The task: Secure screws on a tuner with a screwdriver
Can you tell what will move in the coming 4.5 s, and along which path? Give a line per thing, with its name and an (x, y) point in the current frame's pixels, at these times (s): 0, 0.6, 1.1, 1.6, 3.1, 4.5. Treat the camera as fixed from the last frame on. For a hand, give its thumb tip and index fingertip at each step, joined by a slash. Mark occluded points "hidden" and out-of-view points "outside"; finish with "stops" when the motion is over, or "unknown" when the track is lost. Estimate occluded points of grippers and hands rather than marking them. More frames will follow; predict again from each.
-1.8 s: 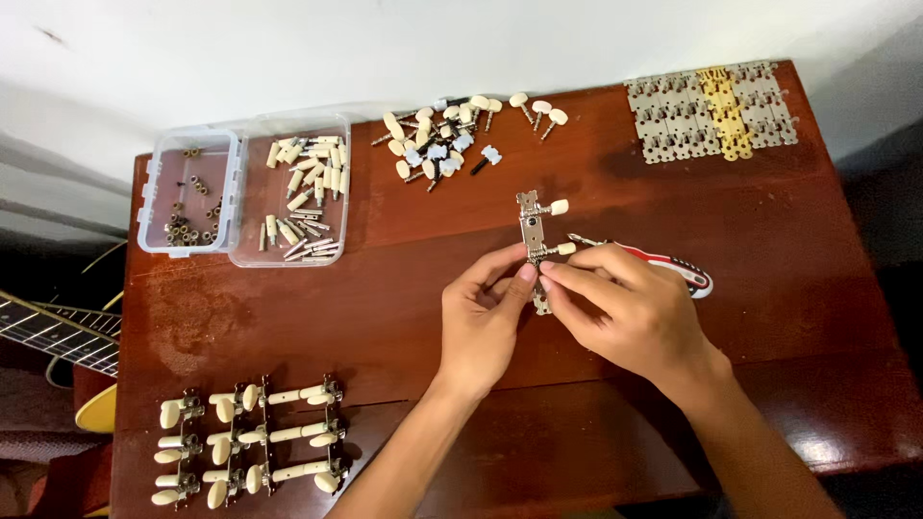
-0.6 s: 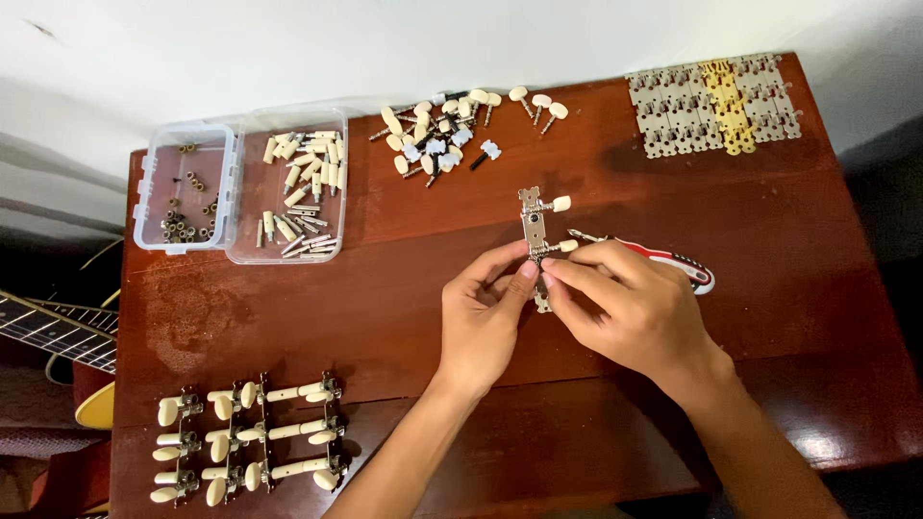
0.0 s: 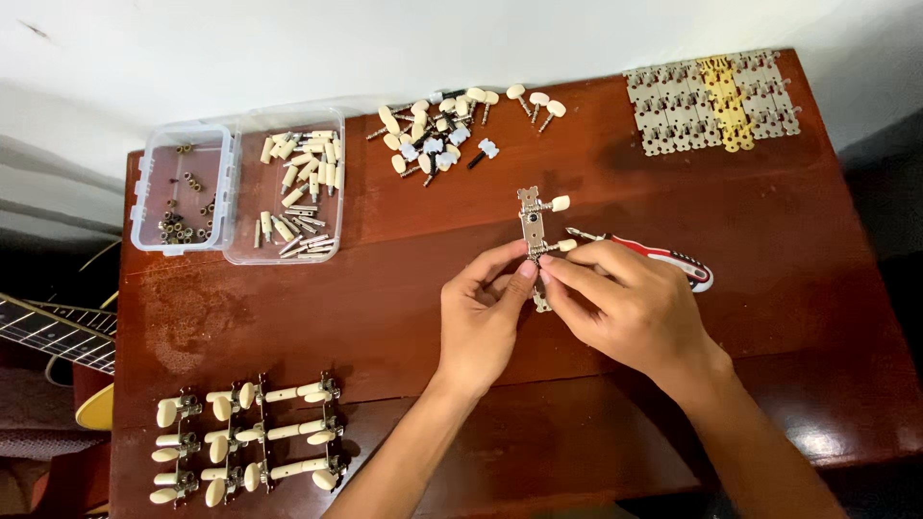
metal guitar tuner plate with cream knobs: (535, 245) (535, 246) (533, 249) (531, 246) (504, 234) (503, 234)
stars-and-stripes screwdriver: (648, 252) (648, 252) (643, 257) (643, 256) (613, 278) (604, 277)
left hand: (533, 268)/(530, 243) (533, 267)/(530, 242) (528, 268)/(529, 246) (525, 265)/(524, 241) (502, 254)/(501, 232) (495, 255)/(499, 236)
right hand: (554, 264)/(548, 268) (556, 263)/(546, 267) (609, 238)/(610, 237) (629, 265)/(636, 252) (590, 278)/(617, 268) (585, 283)/(610, 268)

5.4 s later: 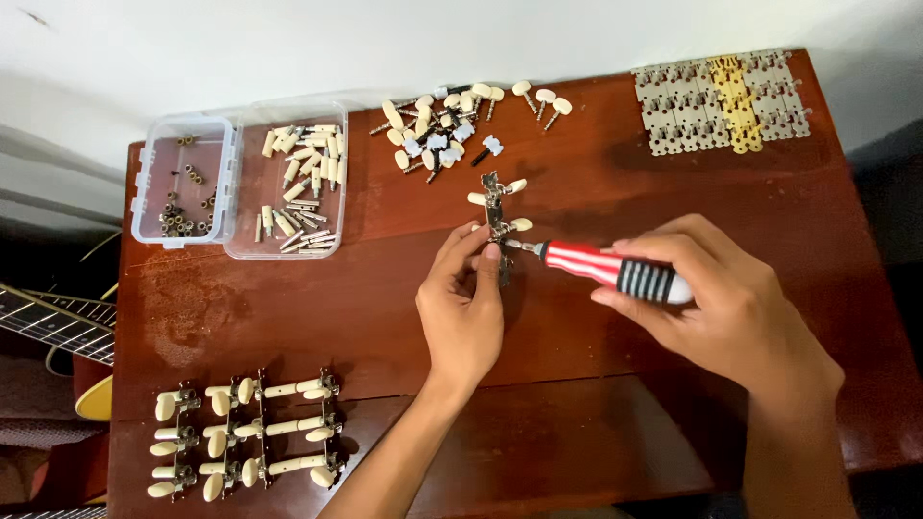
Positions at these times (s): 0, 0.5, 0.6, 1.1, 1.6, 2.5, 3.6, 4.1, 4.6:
right hand: (601, 293)/(623, 250) (610, 300)/(629, 244) (607, 301)/(631, 248) (612, 292)/(643, 247) (614, 281)/(646, 239) (603, 282)/(626, 237) (603, 289)/(633, 255) (604, 287)/(639, 257) (616, 298)/(645, 264)

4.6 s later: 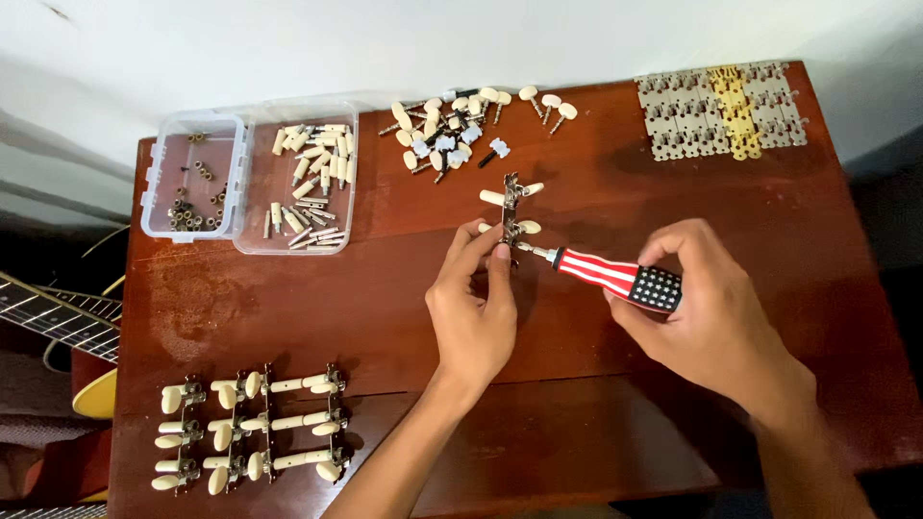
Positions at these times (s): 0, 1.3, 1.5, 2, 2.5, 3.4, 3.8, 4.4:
metal guitar tuner plate with cream knobs: (511, 228) (516, 231) (514, 230) (516, 231) (516, 230) (520, 229) (529, 232) (528, 248)
stars-and-stripes screwdriver: (609, 274) (619, 268) (614, 273) (614, 273) (616, 272) (613, 282) (617, 282) (618, 291)
left hand: (498, 250)/(509, 230) (503, 254)/(514, 233) (501, 254)/(509, 234) (502, 255)/(512, 232) (503, 253)/(513, 235) (507, 255)/(518, 232) (516, 260)/(526, 238) (513, 276)/(523, 254)
right hand: (621, 296)/(650, 262) (645, 278)/(653, 258) (606, 327)/(678, 243) (614, 308)/(639, 248) (618, 304)/(638, 247) (609, 300)/(621, 271) (618, 294)/(622, 271) (617, 307)/(624, 278)

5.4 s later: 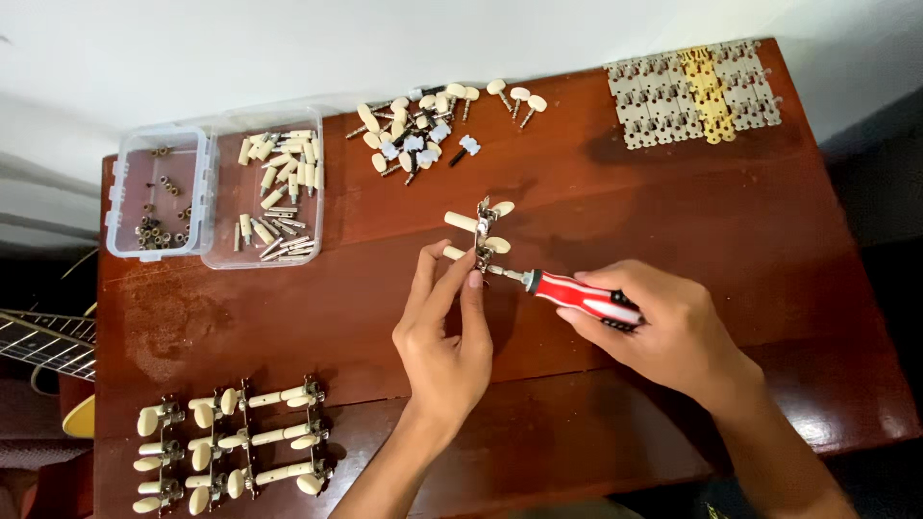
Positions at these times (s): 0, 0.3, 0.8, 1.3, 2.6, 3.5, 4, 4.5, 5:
metal guitar tuner plate with cream knobs: (482, 245) (483, 247) (487, 249) (487, 249) (494, 251) (495, 253) (499, 256) stops
stars-and-stripes screwdriver: (575, 294) (578, 300) (581, 300) (580, 300) (584, 304) (581, 307) (581, 309) stops
left hand: (469, 278)/(475, 254) (468, 276)/(472, 253) (475, 279)/(476, 256) (475, 282)/(477, 258) (477, 287)/(479, 263) (479, 290)/(482, 264) (479, 294)/(485, 267) (478, 294)/(484, 268) (474, 296)/(493, 275)
right hand: (568, 309)/(582, 282) (559, 320)/(590, 283) (556, 320)/(590, 278) (558, 310)/(586, 278) (565, 307)/(585, 288) (557, 313)/(573, 293) (564, 326)/(562, 316) (553, 325)/(554, 301) (564, 312)/(568, 345)

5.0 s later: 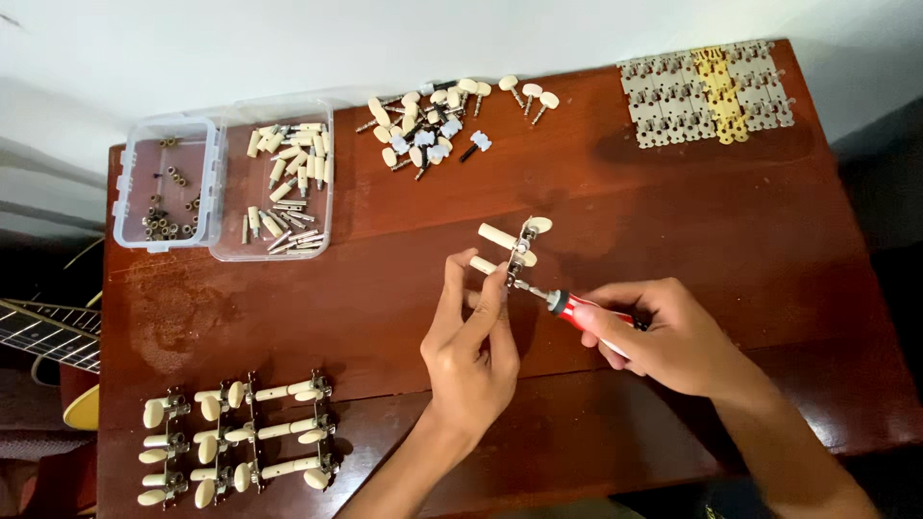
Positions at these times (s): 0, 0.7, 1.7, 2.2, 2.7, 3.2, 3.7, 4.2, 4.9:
right hand: (578, 310)/(580, 344) (578, 309)/(579, 341) (579, 326)/(586, 308) (574, 329)/(599, 310) (570, 332)/(585, 306) (579, 320)/(578, 306) (573, 329)/(584, 311) (576, 330)/(577, 322) (580, 324)/(580, 315)

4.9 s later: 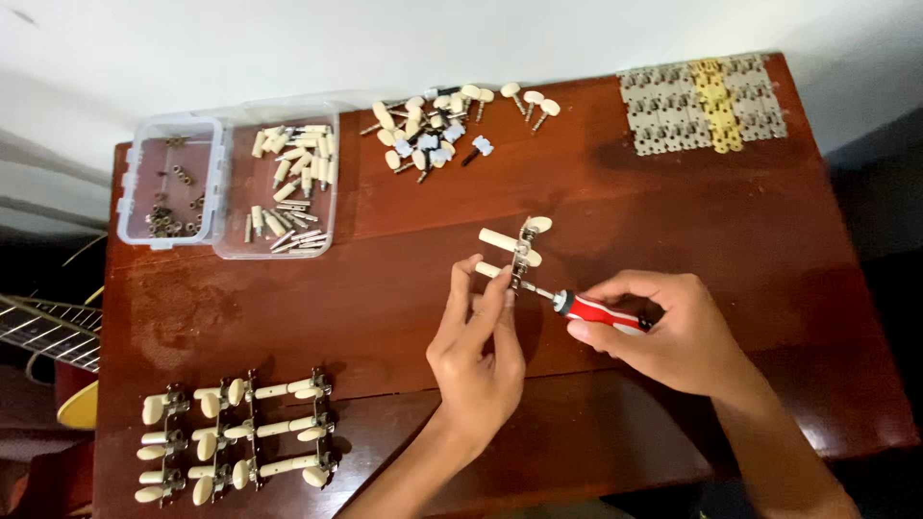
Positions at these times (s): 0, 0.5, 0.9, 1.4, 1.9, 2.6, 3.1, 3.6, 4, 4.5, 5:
metal guitar tuner plate with cream knobs: (519, 257) (485, 259) (488, 265) (535, 281) (505, 275) (460, 259) (467, 259) (470, 256) (470, 254) (477, 255) (486, 257)
stars-and-stripes screwdriver: (596, 311) (580, 310) (574, 312) (555, 319) stops
tuning peg with cream knob: (513, 95) (513, 95) (513, 95) (513, 95) (513, 95) (505, 94) (504, 98) (536, 190) (548, 270) (530, 282) (527, 288)
left hand: (500, 298)/(508, 274) (482, 283)/(478, 256) (489, 279)/(484, 259) (526, 302)/(532, 276) (496, 284)/(513, 262) (456, 271)/(470, 258) (465, 271)/(477, 258) (479, 276)/(475, 251) (480, 276)/(473, 247) (485, 275)/(481, 248) (494, 276)/(491, 249)
right hand: (576, 326)/(576, 316) (565, 320)/(557, 301) (558, 325)/(553, 297) (550, 294)/(549, 282) (519, 298)/(520, 269) (497, 101)/(513, 96) (504, 98)/(500, 90) (546, 178)/(530, 162) (556, 273)/(541, 253) (532, 293)/(531, 265) (530, 290)/(527, 277)

